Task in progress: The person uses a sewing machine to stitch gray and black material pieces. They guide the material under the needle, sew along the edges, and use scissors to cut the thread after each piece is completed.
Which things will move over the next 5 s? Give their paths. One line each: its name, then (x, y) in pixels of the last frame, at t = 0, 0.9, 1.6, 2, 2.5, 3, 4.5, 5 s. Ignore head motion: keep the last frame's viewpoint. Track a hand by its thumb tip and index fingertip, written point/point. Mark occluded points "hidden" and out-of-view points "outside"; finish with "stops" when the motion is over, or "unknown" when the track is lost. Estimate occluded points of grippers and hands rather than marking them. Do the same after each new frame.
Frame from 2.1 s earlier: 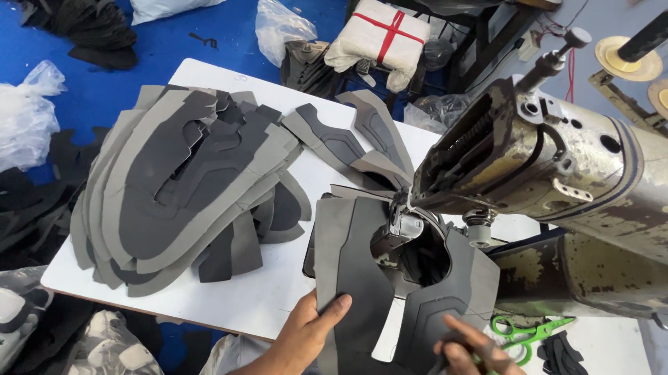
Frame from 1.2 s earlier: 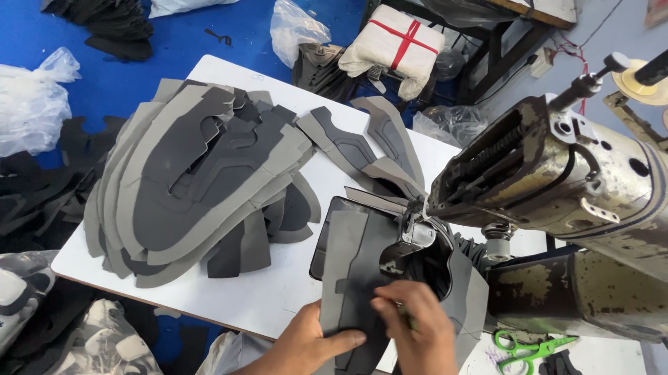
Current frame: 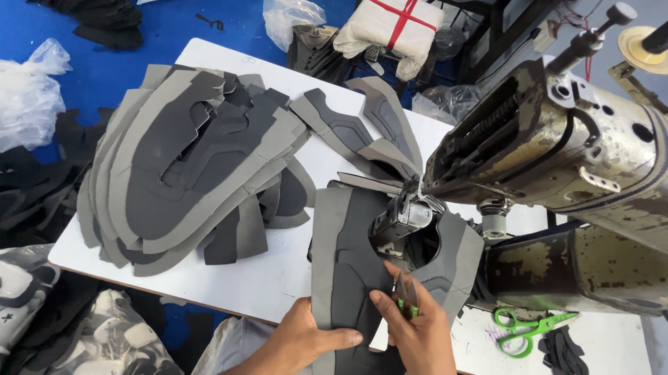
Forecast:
green-handled thread snips: (407, 297) (487, 338) (470, 344) (470, 342) (470, 344) (470, 345) (429, 298) (438, 295)
gray and black shoe upper: (378, 281) (384, 278) (398, 278) (395, 277) (397, 277) (397, 278) (392, 270) (391, 272)
black angled trim strip: (355, 279) (351, 270) (367, 260) (365, 260) (369, 264) (370, 265) (378, 283) (375, 284)
left hand: (353, 335)/(354, 308) (353, 325)/(349, 291) (365, 313)/(361, 292) (364, 313)/(361, 290) (366, 317)/(364, 291) (368, 319)/(363, 291) (373, 348)/(374, 308) (372, 348)/(373, 305)
right hand: (373, 292)/(386, 267) (453, 318)/(461, 307) (432, 330)/(450, 303) (432, 330)/(450, 302) (434, 331)/(453, 305) (435, 333)/(453, 306) (384, 298)/(394, 270) (409, 290)/(410, 271)

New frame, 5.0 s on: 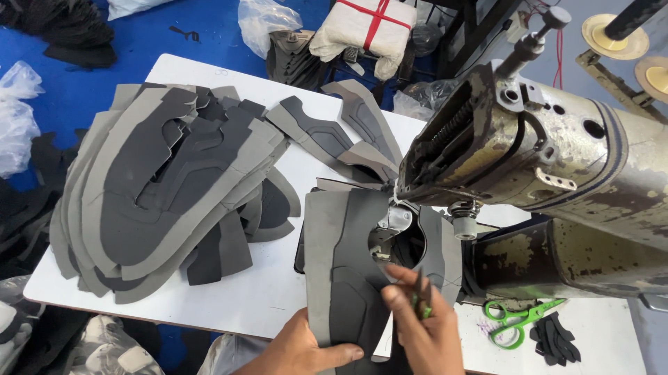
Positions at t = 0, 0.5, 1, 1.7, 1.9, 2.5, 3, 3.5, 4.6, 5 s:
green-handled thread snips: (422, 297) (419, 303) (418, 315) (432, 350) (413, 320) (388, 270) (381, 244) (402, 245) (418, 245) (478, 293)
gray and black shoe upper: (374, 276) (377, 280) (372, 282) (406, 294) (373, 292) (338, 246) (331, 226) (331, 237) (354, 223) (385, 235)
left hand: (356, 355)/(357, 311) (357, 355)/(356, 316) (349, 343)/(350, 315) (388, 308)/(383, 293) (380, 287)/(373, 278) (364, 228)/(375, 219) (361, 210)/(359, 212) (366, 215)/(369, 206) (371, 205)/(376, 192) (375, 201)/(369, 190)
right hand: (392, 294)/(394, 274) (379, 306)/(390, 278) (376, 305)/(386, 286) (396, 333)/(411, 323) (378, 317)/(382, 308) (354, 261)/(354, 268) (351, 232)/(354, 243) (371, 234)/(371, 237) (399, 230)/(397, 242) (443, 283)/(468, 270)

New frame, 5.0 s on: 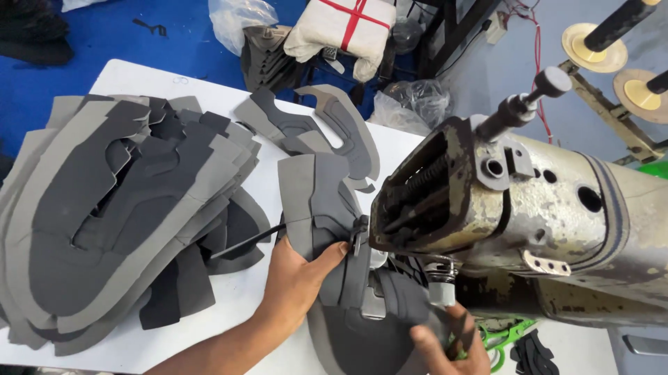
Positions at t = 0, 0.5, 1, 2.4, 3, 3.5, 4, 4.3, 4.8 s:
green-handled thread snips: (460, 336) (463, 363) (459, 363) (450, 366) (447, 333) (436, 331) (377, 342) (346, 348) (271, 291)
gray and black shoe upper: (360, 276) (374, 285) (371, 285) (370, 280) (365, 270) (355, 260) (347, 258) stops
gray and black shoe upper: (318, 127) (318, 127) (318, 127) (318, 127) (318, 127) (318, 127) (318, 127) (318, 127) (213, 188)
left hand: (346, 248)/(340, 231) (347, 269)/(346, 254) (346, 271)/(345, 254) (341, 292)/(345, 272) (349, 263)/(351, 249) (344, 262)/(343, 248) (301, 232)/(277, 195) (280, 216)/(275, 203) (239, 252)/(222, 217)
right hand: (423, 325)/(450, 307) (415, 334)/(464, 299) (410, 340)/(454, 305) (399, 338)/(440, 300) (406, 307)/(430, 293) (423, 323)/(410, 320) (366, 344)/(358, 341) (348, 349)/(356, 349) (268, 276)/(267, 285)

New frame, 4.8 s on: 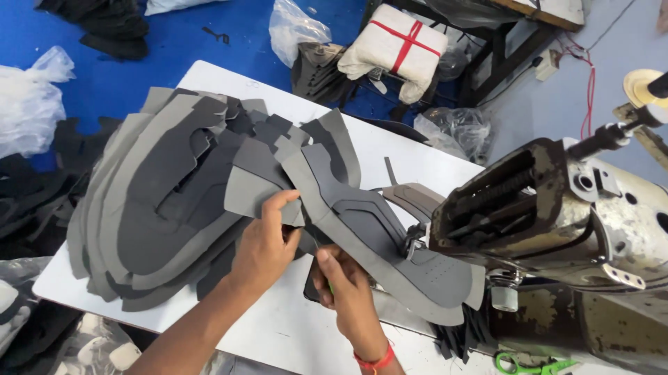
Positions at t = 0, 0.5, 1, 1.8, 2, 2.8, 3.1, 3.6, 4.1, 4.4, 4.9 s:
green-handled thread snips: (325, 269) (352, 304) (377, 337) (456, 288) (457, 282) (469, 310) (462, 330) (472, 319) (476, 302) (454, 306) (455, 303)
gray and black shoe upper: (386, 245) (386, 245) (386, 245) (380, 238) (382, 237) (384, 240) (394, 251) (399, 248) (400, 237) (391, 243) (388, 248)
left hand: (298, 229)/(291, 194) (297, 205)/(283, 181) (352, 176)/(365, 148) (396, 244)/(398, 233) (400, 243)/(402, 233) (390, 259)/(397, 236) (392, 296)/(387, 250) (392, 294)/(387, 249) (401, 260)/(397, 217) (398, 238)/(414, 208) (396, 269)/(391, 215)
right hand: (324, 254)/(320, 263) (304, 281)/(301, 277) (355, 325)/(378, 288) (426, 274)/(435, 258) (431, 269)/(438, 256) (444, 292)/(456, 273) (429, 322)/(449, 286) (440, 314)/(459, 284) (446, 287)/(459, 266) (424, 295)/(435, 270) (435, 289)/(442, 269)

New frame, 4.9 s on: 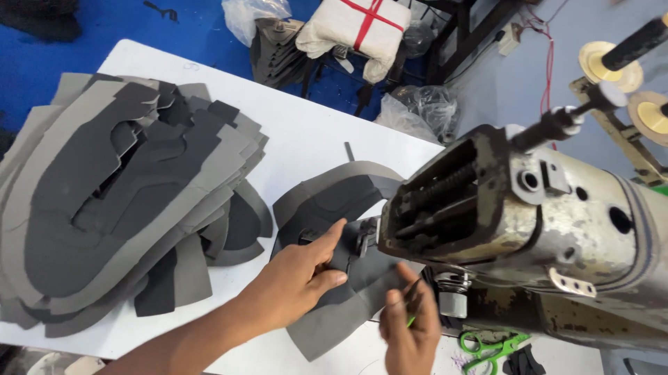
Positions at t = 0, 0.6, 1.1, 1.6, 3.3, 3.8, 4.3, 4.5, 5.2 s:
green-handled thread snips: (410, 304) (416, 285) (418, 306) hidden hidden hidden outside outside outside
gray and black shoe upper: (339, 250) (335, 248) (360, 205) (361, 189) (327, 255) stops
gray and black shoe upper: (115, 190) (115, 190) (115, 190) (115, 190) (109, 176) (151, 305) (398, 374) (404, 367) (386, 367)
black angled trim strip: hidden hidden hidden hidden hidden hidden outside outside (388, 357)
left hand: (343, 276)/(340, 216) (346, 229)/(382, 197) (346, 225)/(381, 190) (328, 228)/(317, 195) (108, 172)/(47, 150) outside/(109, 318) outside/(359, 357) (385, 360)/(376, 330) outside/(343, 372)
right hand: (389, 290)/(398, 268) (386, 282)/(393, 257) (398, 289)/(393, 288) (395, 228)/(401, 214) unknown

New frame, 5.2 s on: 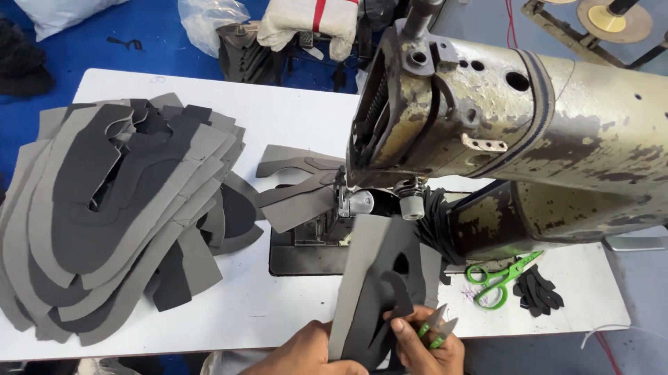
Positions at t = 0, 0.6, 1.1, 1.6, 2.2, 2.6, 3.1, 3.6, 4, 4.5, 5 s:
green-handled thread snips: (436, 328) (399, 315) (368, 299) (373, 300) (374, 287) (375, 283) (395, 300) (443, 316) (449, 326) (448, 324) (471, 321)
gray and black shoe upper: (381, 297) (297, 291) (299, 284) (305, 285) (315, 279) (316, 276) (310, 272) (354, 270) (361, 270) (357, 271) (353, 275)
black angled trim strip: (395, 302) (344, 305) (314, 278) (319, 273) (326, 272) (324, 268) (319, 271) (322, 267) (323, 265) (323, 266) (330, 272)
left hand: (360, 359)/(353, 320) (305, 324)/(309, 306) (298, 310)/(301, 302) (313, 333)/(312, 294) (321, 339)/(318, 297) (321, 337)/(320, 301) (320, 327)/(319, 294) (324, 320)/(316, 287) (325, 319)/(315, 288) (326, 320)/(318, 289) (330, 326)/(322, 290)
right hand: (401, 325)/(404, 312) (357, 319)/(365, 291) (327, 304)/(338, 276) (335, 303)/(347, 277) (333, 296)/(344, 265) (334, 296)/(349, 261) (358, 296)/(369, 263) (410, 318)/(419, 296) (415, 321)/(430, 294) (412, 321)/(424, 292) (438, 301)/(463, 284)

